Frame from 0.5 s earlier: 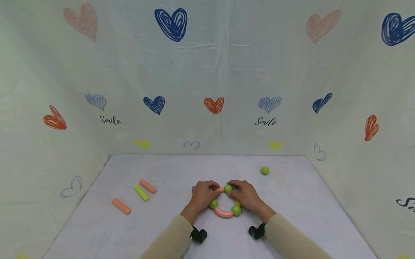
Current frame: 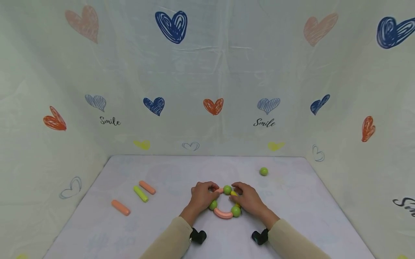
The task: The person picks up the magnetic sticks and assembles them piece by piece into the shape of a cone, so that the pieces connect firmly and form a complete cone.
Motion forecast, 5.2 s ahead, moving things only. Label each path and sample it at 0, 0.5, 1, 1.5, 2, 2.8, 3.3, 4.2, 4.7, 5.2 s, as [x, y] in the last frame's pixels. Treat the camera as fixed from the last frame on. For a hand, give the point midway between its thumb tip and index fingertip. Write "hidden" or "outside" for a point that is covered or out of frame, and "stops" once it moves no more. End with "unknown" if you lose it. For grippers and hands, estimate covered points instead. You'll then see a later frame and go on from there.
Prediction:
green magnetic ball: [228, 190] [226, 191] [225, 191] [225, 190] [223, 190] [223, 189] [222, 189] [216, 191] stops
left hand: [218, 193] [216, 199] [215, 213] [216, 213] [214, 215] [217, 214] [217, 213] [218, 216] [203, 206] [139, 191]
right hand: [229, 194] [232, 193] [238, 208] [233, 212] [233, 211] [235, 209] [236, 207] [235, 204] stops

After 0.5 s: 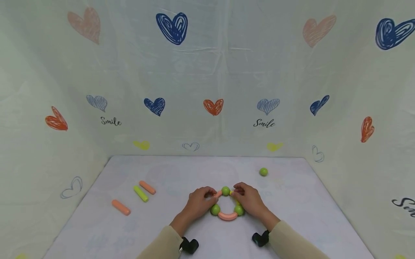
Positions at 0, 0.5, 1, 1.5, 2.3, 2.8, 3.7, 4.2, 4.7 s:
green magnetic ball: [226, 191] [225, 191] [225, 190] [223, 191] [223, 189] [222, 189] [216, 191] stops
left hand: [216, 199] [215, 213] [216, 213] [214, 215] [217, 214] [217, 213] [218, 216] [203, 206] [140, 191]
right hand: [232, 193] [238, 208] [233, 212] [233, 211] [235, 209] [236, 207] [235, 204] stops

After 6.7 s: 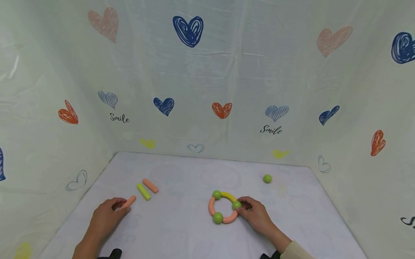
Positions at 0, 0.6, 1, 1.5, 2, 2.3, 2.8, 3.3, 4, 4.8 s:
straight pink magnetic stick: [128, 203] [125, 196] [128, 196] [145, 187] [186, 182] [204, 181] [215, 182] [216, 184] [217, 184] [220, 183]
left hand: [123, 207] [118, 200] [122, 198] [142, 187] [183, 184] [202, 183] [213, 184] [213, 186] [214, 193] [188, 187]
right hand: [235, 208] [235, 208] [235, 208] [235, 208] [232, 208] [231, 207] [231, 208] [231, 208] [228, 213] [225, 215]

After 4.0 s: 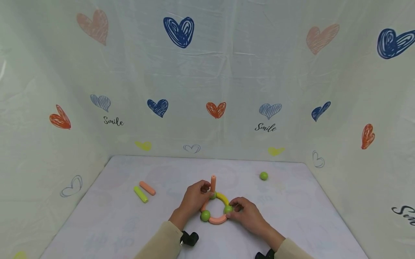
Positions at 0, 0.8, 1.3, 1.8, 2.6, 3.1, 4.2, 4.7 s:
green magnetic ball: [213, 195] [215, 193] [226, 192] stops
straight pink magnetic stick: [213, 183] [216, 182] [228, 181] stops
straight lime green magnetic stick: [141, 194] [141, 194] [141, 194] [141, 194] [137, 193] [131, 195] [126, 189] [155, 186]
left hand: [211, 192] [185, 187] [143, 185] [130, 190] [133, 195] [120, 199] [121, 194] [153, 190]

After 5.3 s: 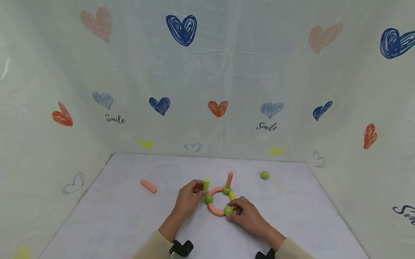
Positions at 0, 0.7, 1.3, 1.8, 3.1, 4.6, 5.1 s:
green magnetic ball: [226, 190] [226, 190] [228, 194] [229, 199] [229, 201] stops
straight pink magnetic stick: [230, 179] [230, 180] [232, 184] [234, 189] [233, 190] stops
left hand: [204, 189] [209, 191] [209, 197] [208, 197] [208, 194] [148, 182] [145, 184]
right hand: [225, 214] [225, 214] [223, 218] [233, 199] [226, 202] stops

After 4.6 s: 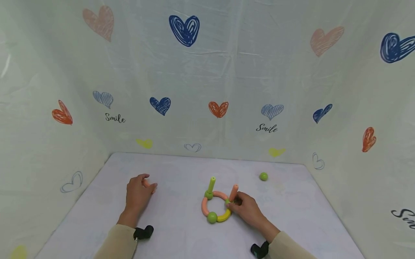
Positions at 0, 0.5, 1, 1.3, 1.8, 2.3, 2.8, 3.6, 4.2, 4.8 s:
green magnetic ball: [228, 203] [228, 203] [228, 203] [228, 203] [228, 203] [228, 203] [228, 203] [229, 203] [228, 203] [227, 213]
straight pink magnetic stick: [233, 193] [234, 193] [234, 193] [234, 193] [234, 193] [233, 193] [234, 193] [234, 193] [233, 193] [233, 203]
straight pink magnetic stick: [148, 186] [150, 182] [154, 185] [153, 185] [154, 182] [160, 179] [175, 185] [211, 206] [214, 208] [209, 206]
left hand: [147, 182] [145, 184] [148, 186] [147, 187] [148, 183] [156, 182] [172, 188] [210, 208] [213, 216] [206, 215]
right hand: [226, 205] [226, 205] [227, 205] [227, 206] [227, 205] [227, 205] [226, 205] [227, 205] [226, 205] [224, 216]

